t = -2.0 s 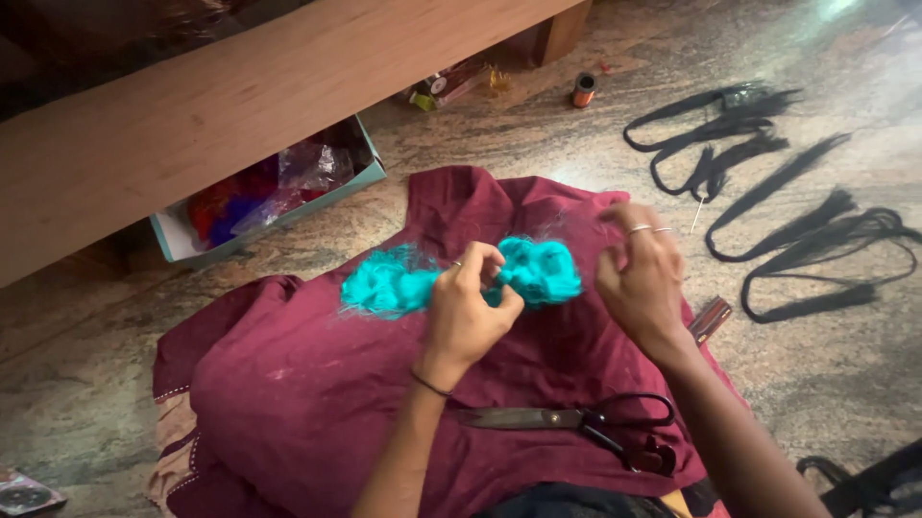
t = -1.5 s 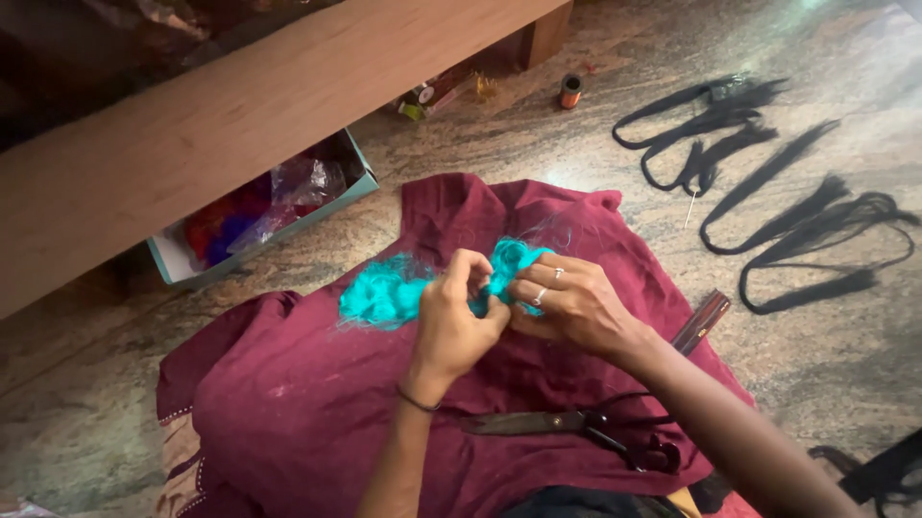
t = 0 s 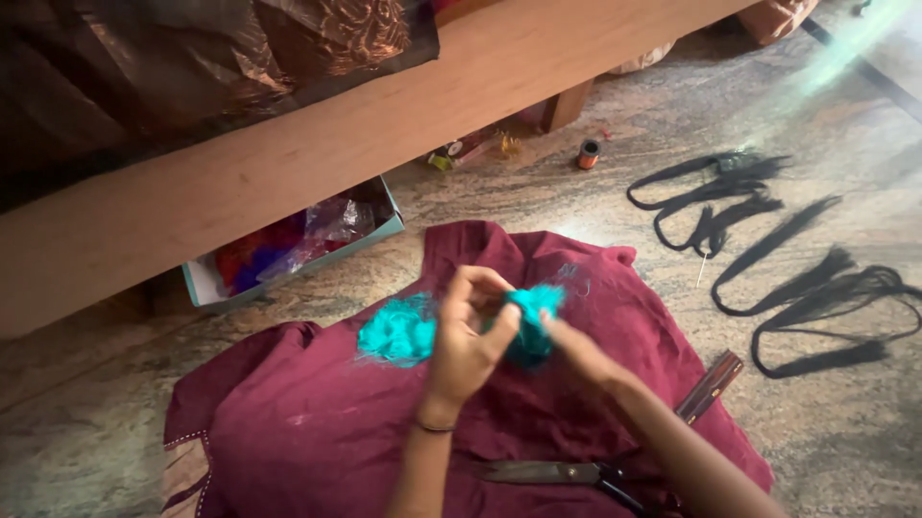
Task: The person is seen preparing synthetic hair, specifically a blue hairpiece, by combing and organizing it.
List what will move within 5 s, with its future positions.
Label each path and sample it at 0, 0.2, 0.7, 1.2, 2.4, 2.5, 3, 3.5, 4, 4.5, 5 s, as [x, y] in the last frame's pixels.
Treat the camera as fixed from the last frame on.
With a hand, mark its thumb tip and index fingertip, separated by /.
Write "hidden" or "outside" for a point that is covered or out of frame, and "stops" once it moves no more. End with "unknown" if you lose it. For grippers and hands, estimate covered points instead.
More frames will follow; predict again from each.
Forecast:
turquoise synthetic hair bundle: [524, 319] [466, 328] [538, 339] [561, 306] [580, 267] [554, 299] [466, 367] [535, 330] [552, 344] [602, 359] [542, 341]
left hand: [514, 308]/[502, 285] [444, 291]/[429, 256] [522, 342]/[518, 304] [512, 337]/[505, 329] [501, 358]/[473, 324] [434, 351]/[428, 324] [375, 323]/[357, 296] [367, 334]/[362, 321] [419, 427]/[415, 405] [470, 340]/[508, 318] [480, 403]/[473, 378]
right hand: [553, 311]/[521, 324] [530, 381]/[514, 390] [569, 304]/[561, 324] [637, 225]/[617, 227] [700, 175]/[686, 180] [656, 250]/[656, 252] [522, 377]/[516, 355] [692, 307]/[672, 301] [675, 238]/[665, 242] [617, 271]/[600, 292] [644, 222]/[645, 229]

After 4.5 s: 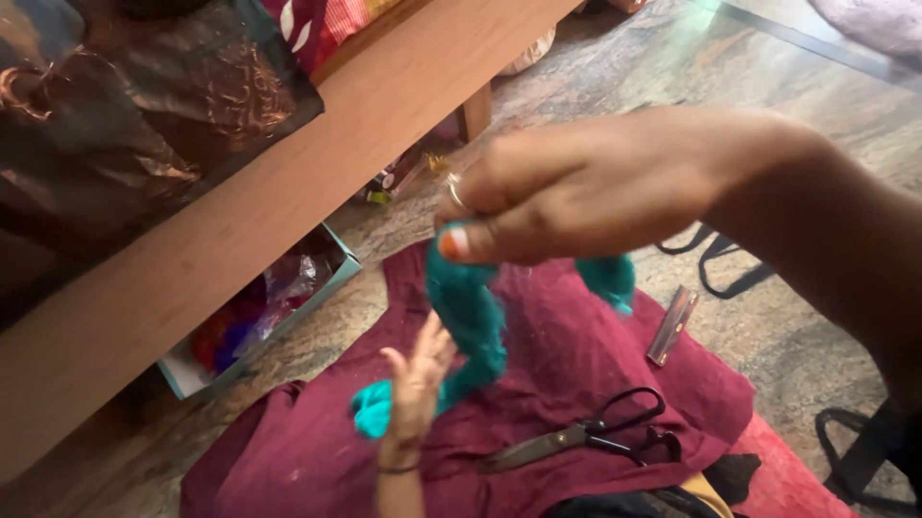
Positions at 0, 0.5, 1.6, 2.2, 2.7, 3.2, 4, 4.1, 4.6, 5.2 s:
turquoise synthetic hair bundle: [473, 331] [487, 330] [461, 352] [509, 331] [496, 345] [487, 347] [485, 350] [486, 345] stops
brown comb: [671, 325] [671, 325] [638, 231] [587, 189] [584, 215] [558, 224] [536, 226] [541, 223] stops
left hand: [413, 348]/[451, 318] [443, 405]/[434, 383] [381, 426]/[374, 405] [458, 389]/[454, 366] [439, 416]/[432, 396] [438, 420]/[434, 402] [428, 424]/[419, 393] [429, 420]/[420, 388] [431, 424]/[422, 393] [439, 426]/[430, 388]
right hand: [453, 250]/[467, 273] [549, 197]/[555, 202] [638, 266]/[644, 260] [590, 220]/[592, 213] [572, 257]/[572, 249] [578, 252]/[575, 248] [560, 258]/[555, 214] [560, 252]/[560, 209] [557, 249]/[537, 207] [552, 280]/[525, 241]

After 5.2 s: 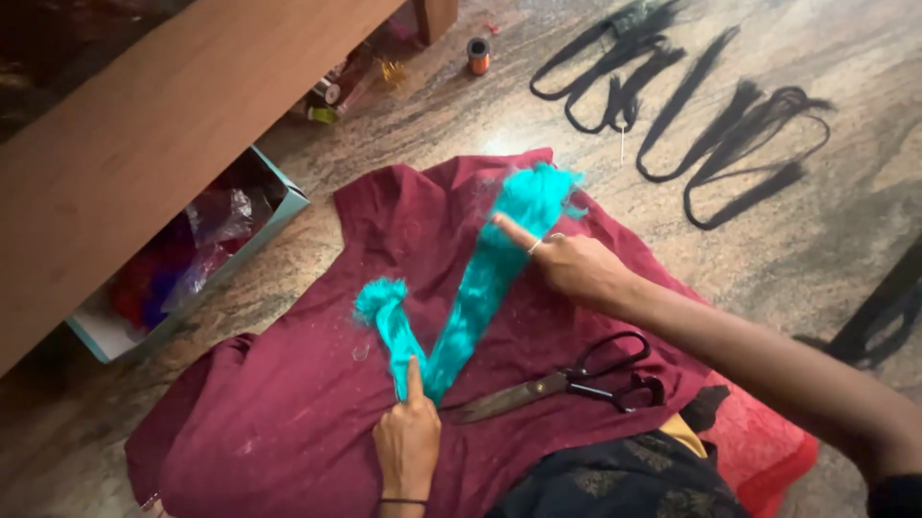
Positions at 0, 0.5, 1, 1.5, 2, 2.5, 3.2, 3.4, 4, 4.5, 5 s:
brown comb: [534, 176] [529, 179] [558, 169] [517, 227] [475, 283] [430, 343] [505, 235] [515, 213] [520, 215] [518, 241] [525, 216]
left hand: [422, 399]/[411, 359] [424, 402]/[415, 359] [427, 398]/[417, 357] [429, 391]/[423, 356] [430, 395]/[424, 359] [430, 395]/[424, 362] [432, 393]/[424, 362] [433, 393]/[425, 361] [372, 392]/[372, 366] [415, 426]/[406, 373] [406, 444]/[408, 387]
right hand: [544, 241]/[514, 198] [563, 251]/[529, 194] [563, 231]/[554, 177] [557, 255]/[519, 218] [557, 254]/[499, 240] [507, 333]/[445, 327] [561, 256]/[505, 235] [566, 251]/[522, 209] [574, 252]/[526, 210] [577, 251]/[526, 224] [581, 236]/[532, 209]

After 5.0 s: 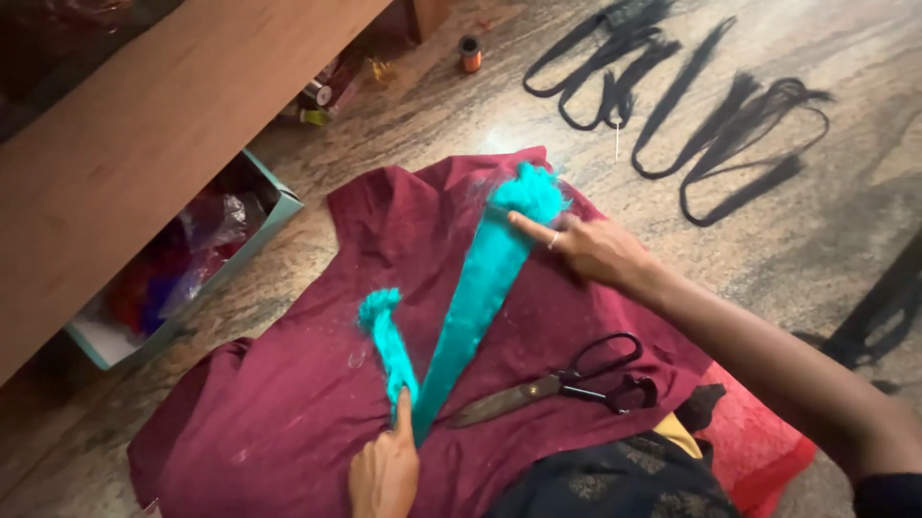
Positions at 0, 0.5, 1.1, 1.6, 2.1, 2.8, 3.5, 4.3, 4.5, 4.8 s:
brown comb: [511, 216] [512, 173] [535, 203] [536, 183] [529, 176] [534, 211] [552, 159] [489, 259] [518, 192] [522, 210]
right hand: [567, 236]/[518, 209] [549, 219]/[526, 176] [571, 214]/[535, 175] [562, 203]/[541, 156] [561, 226]/[535, 171] [564, 241]/[524, 205] [570, 236]/[526, 200] [554, 256]/[497, 229] [565, 239]/[528, 190] [572, 216]/[541, 177]

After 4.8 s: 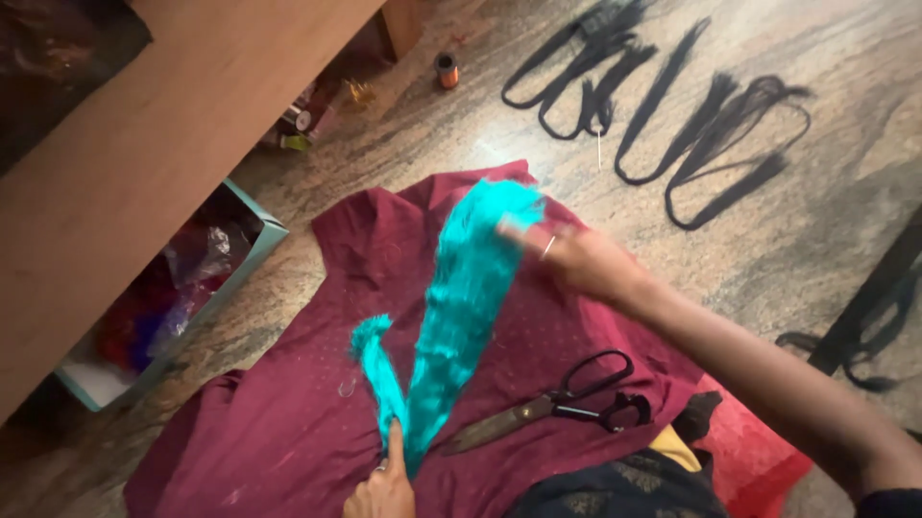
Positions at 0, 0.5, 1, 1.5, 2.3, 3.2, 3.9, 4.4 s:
brown comb: [510, 229] [523, 213] [490, 237] [528, 216] [528, 193] [553, 187] [505, 243] [553, 191]
left hand: [388, 470]/[394, 423] [372, 478]/[374, 426] [372, 476]/[371, 423] [375, 477]/[369, 422] [383, 474]/[373, 421] stops
right hand: [559, 231]/[526, 195] [553, 235]/[521, 189] [549, 248]/[519, 211] [550, 240]/[524, 200] [548, 237]/[539, 198] [557, 225]/[556, 210] [534, 255]/[517, 242] [569, 202]/[559, 188]

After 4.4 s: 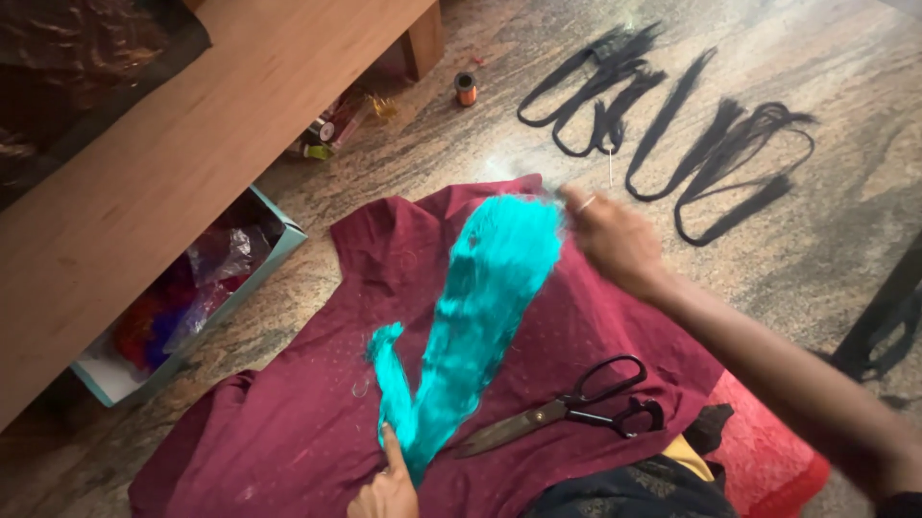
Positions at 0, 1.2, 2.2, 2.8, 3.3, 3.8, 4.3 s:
turquoise synthetic hair bundle: [473, 331] [471, 331] [472, 335] [473, 339] [465, 343] [461, 347] [461, 338]
brown comb: [562, 197] [506, 184] [521, 201] [512, 206] [523, 167] [519, 219] [536, 204]
left hand: [390, 474]/[383, 424] [392, 475]/[383, 425] [392, 481]/[379, 427] [387, 495]/[379, 435] [372, 496]/[365, 439] stops
right hand: [577, 208]/[568, 194] [524, 225]/[526, 215] [550, 215]/[553, 210] [540, 219]/[552, 214] [544, 204]/[548, 199] [543, 232]/[546, 223] [566, 228]/[567, 221]

